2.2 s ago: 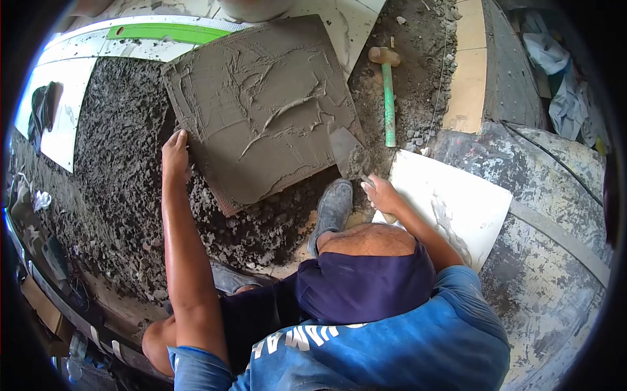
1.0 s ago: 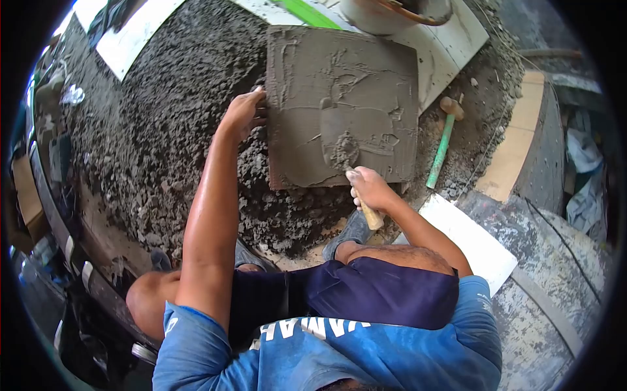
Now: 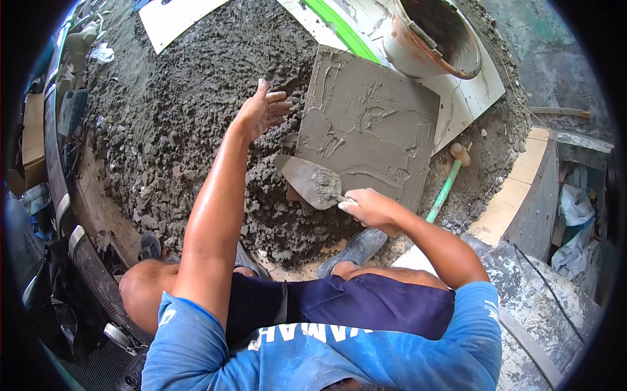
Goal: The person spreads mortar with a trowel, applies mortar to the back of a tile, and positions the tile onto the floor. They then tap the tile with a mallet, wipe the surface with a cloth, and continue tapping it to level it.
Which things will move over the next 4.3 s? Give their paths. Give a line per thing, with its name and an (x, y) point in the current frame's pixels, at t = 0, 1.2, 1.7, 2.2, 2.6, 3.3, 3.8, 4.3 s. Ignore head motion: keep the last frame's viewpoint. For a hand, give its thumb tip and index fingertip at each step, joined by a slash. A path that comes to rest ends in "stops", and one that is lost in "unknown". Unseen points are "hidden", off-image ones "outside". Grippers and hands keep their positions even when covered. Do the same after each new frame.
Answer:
white marble-patterned tile: (368, 127) (369, 136) (367, 139) (366, 139) (370, 137) (373, 139) (401, 155) (472, 226)
wooden-handled trowel: (323, 191) (371, 209) (373, 215) (437, 227) (476, 46) (452, 53) stops
left hand: (261, 80)/(286, 95) (304, 104)/(310, 108) (304, 106)/(307, 109) (301, 107)/(303, 108) (298, 107)/(303, 110) (307, 109)/(312, 116) (409, 130)/(407, 135) (506, 171)/(483, 147)
right hand: (343, 205)/(352, 210) (381, 227)/(387, 230) (383, 233)/(388, 234) (434, 239)/(435, 240) (491, 73)/(496, 71) (433, 174)/(427, 180) (437, 180)/(423, 186) (502, 225)/(505, 211)

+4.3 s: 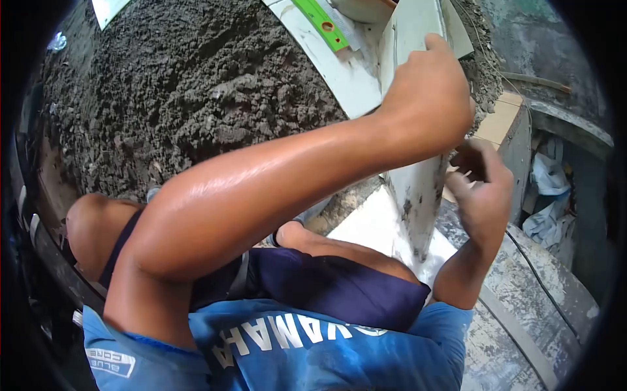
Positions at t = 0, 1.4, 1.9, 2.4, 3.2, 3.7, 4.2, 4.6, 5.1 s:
white marble-patterned tile: (416, 166) (449, 95) (480, 136) (496, 151) (508, 156) (502, 143) (517, 21) outside (160, 24)
left hand: (459, 97)/(426, 69) (370, 143)/(365, 142) (525, 127)/(528, 126) (515, 135)/(521, 135) (520, 136)/(529, 136) (529, 137)/(527, 135) unknown
right hand: (456, 161)/(461, 150) (494, 141)/(505, 156) (502, 151)/(508, 152) (506, 164)/(511, 159) (390, 145)/(387, 138) (406, 132)/(403, 123) (510, 134)/(503, 117) outside outside

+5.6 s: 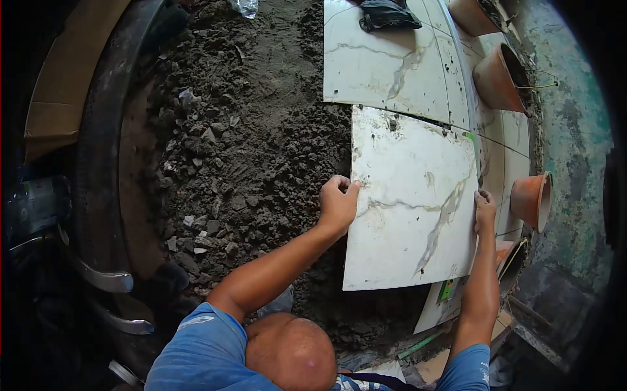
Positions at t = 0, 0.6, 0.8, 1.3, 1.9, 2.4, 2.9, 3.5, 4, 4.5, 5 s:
white marble-patterned tile: (413, 198) (392, 244) (390, 214) (378, 189) (380, 186) (380, 186) (381, 188) (379, 189) (382, 181) (402, 200) (396, 182)
left hand: (356, 182)/(352, 187) (332, 236)/(328, 242) (335, 208)/(331, 213) (325, 181)/(322, 187) (328, 176)/(326, 181) (327, 178)/(326, 183) (328, 177)/(324, 183) (326, 176)/(317, 182) (325, 175)/(316, 180) (323, 170)/(312, 174) (394, 141)/(393, 110)
right hand: (475, 191)/(476, 190) (462, 223)/(464, 221) (465, 205)/(467, 203) (449, 178)/(452, 177) (452, 175)/(454, 175) (451, 179)/(453, 179) (451, 177)/(454, 177) (448, 177)/(453, 178) (452, 206)/(460, 201) (448, 190)/(470, 184) (419, 176)/(438, 170)

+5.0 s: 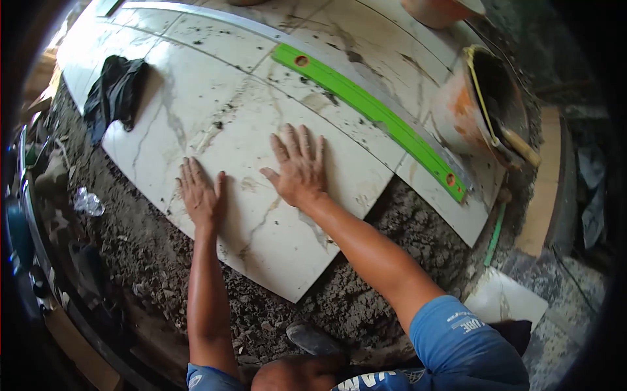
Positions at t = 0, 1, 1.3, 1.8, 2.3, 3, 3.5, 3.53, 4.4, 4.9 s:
white marble-patterned tile: (269, 186) (262, 192) (262, 200) (272, 194) stops
wooden-handled trowel: (512, 140) (512, 140) (512, 140) (512, 140) (512, 140) (518, 130) (516, 145) (516, 145) (535, 166) (542, 208)
left hand: (219, 172)/(189, 158) (201, 180)/(182, 169) (192, 218)/(184, 210) (202, 292)/(199, 292) (206, 288)/(192, 280) (322, 335)/(321, 314) (515, 153)/(502, 159) (513, 151)/(502, 156) (502, 145)/(498, 151) (504, 147)/(490, 151)
right hand: (263, 169)/(276, 134) (212, 179)/(212, 146) unknown

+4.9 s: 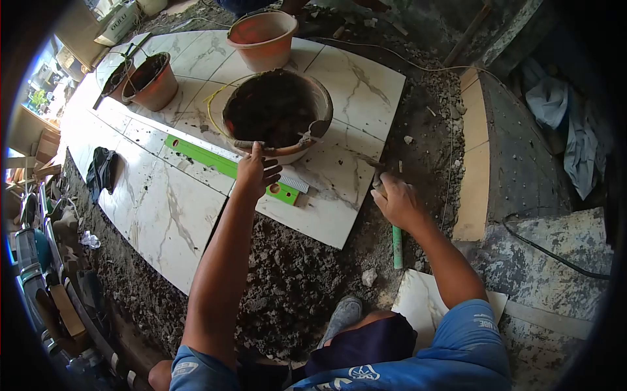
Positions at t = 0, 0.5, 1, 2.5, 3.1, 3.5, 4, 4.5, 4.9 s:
wooden-handled trowel: (376, 171) (256, 228) (161, 279) (162, 295) (330, 215) (402, 227) (398, 202) (404, 205) (404, 205)
green-handled rubber mallet: (397, 244) (397, 244) (397, 244) (397, 244) (397, 244) (397, 244) (397, 244) (388, 209) (290, 226)
left hand: (253, 141)/(266, 150) (146, 290)/(143, 285) (147, 303)/(146, 302) (127, 309)/(126, 308) (160, 260)/(145, 243) (165, 261)/(149, 238) (163, 261)/(149, 237) (164, 251)/(149, 238) (156, 242)/(140, 237)
right hand: (376, 190)/(384, 181) (274, 258)/(284, 247) (166, 300)/(173, 293) (171, 320)/(174, 312) (339, 237)/(352, 234) (400, 230)/(403, 236) (397, 179)/(399, 184) (394, 237)/(406, 233) (333, 258)/(344, 252)

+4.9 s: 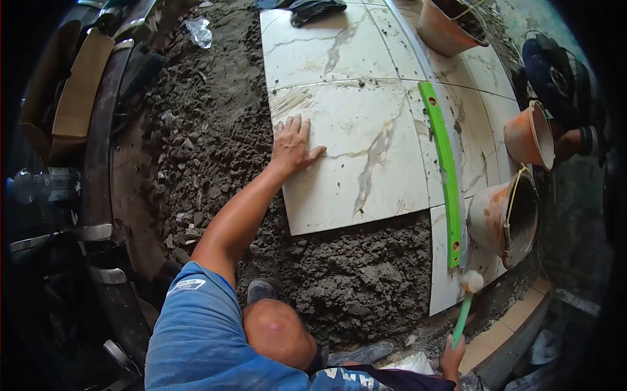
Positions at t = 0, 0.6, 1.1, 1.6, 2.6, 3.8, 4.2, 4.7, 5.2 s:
green-handled rubber mallet: (465, 305) (308, 114) (312, 121) (366, 134) (384, 86) (351, 121) (329, 167) (375, 127) (384, 123)
left hand: (323, 149)/(304, 118) (298, 168)/(292, 123) (297, 168)/(290, 121) (319, 108)/(304, 83) unknown
right hand: (450, 336)/(453, 336) (324, 150)/(336, 156) (320, 164)/(336, 168) (349, 187)/(360, 193) (382, 133)/(394, 139) (348, 178)/(361, 183) (335, 223)/(351, 223) (373, 176)/(387, 176) (381, 177)/(394, 179)

